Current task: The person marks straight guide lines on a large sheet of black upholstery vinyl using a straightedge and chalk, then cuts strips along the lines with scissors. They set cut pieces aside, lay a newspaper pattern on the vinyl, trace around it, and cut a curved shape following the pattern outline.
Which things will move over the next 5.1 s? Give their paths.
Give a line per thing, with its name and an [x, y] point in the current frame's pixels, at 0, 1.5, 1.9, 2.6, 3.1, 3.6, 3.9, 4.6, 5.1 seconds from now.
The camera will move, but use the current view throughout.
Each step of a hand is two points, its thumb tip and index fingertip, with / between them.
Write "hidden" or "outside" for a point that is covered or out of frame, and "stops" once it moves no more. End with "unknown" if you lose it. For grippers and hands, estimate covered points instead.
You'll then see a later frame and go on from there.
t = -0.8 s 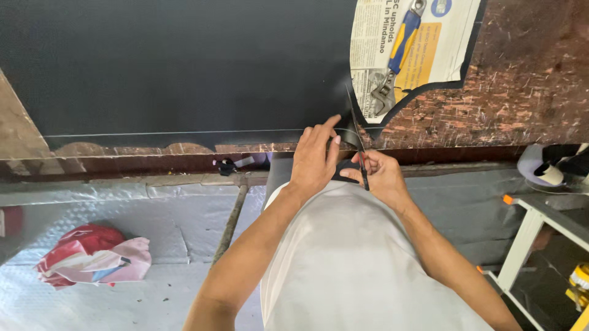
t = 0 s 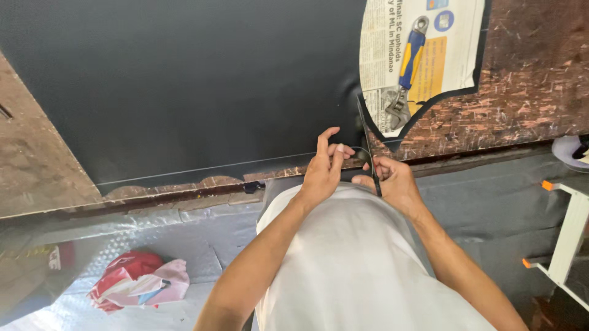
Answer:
black scissors with red-lined handles: [370, 151] [351, 119] [348, 109] [345, 91] [346, 65] [350, 39] [351, 28] outside outside
large black vinyl sheet: [198, 85] [180, 28] [177, 18] [173, 7] outside outside outside outside outside
left hand: [341, 149]/[336, 130] [325, 146]/[331, 146] [322, 154]/[328, 147] [323, 164]/[328, 142] [321, 163]/[329, 148] [318, 165]/[328, 152] [318, 165]/[328, 152] [324, 164]/[328, 154] [323, 163]/[328, 154]
right hand: [355, 181]/[364, 171] [332, 154]/[343, 149] [326, 140]/[337, 137] [319, 120]/[329, 118] [317, 96]/[328, 96] [319, 68]/[328, 72] [320, 55]/[328, 60] [328, 23]/[337, 32] [337, 7]/[345, 16]

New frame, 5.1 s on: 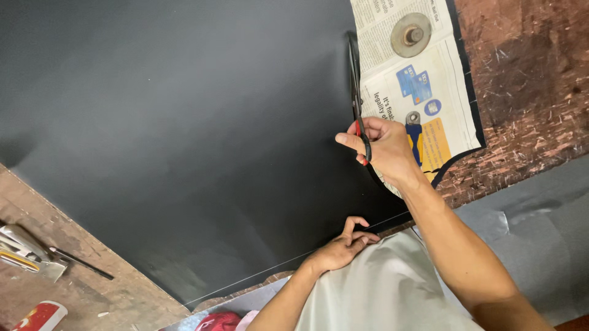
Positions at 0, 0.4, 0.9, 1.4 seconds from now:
black scissors with red-lined handles: [358, 102] [360, 87] [361, 74] [358, 58]
large black vinyl sheet: [195, 133] [193, 127] [189, 121] [178, 106]
right hand: [340, 137]/[348, 137] [344, 125]/[353, 125] [347, 114]/[357, 113] [344, 101]/[355, 100]

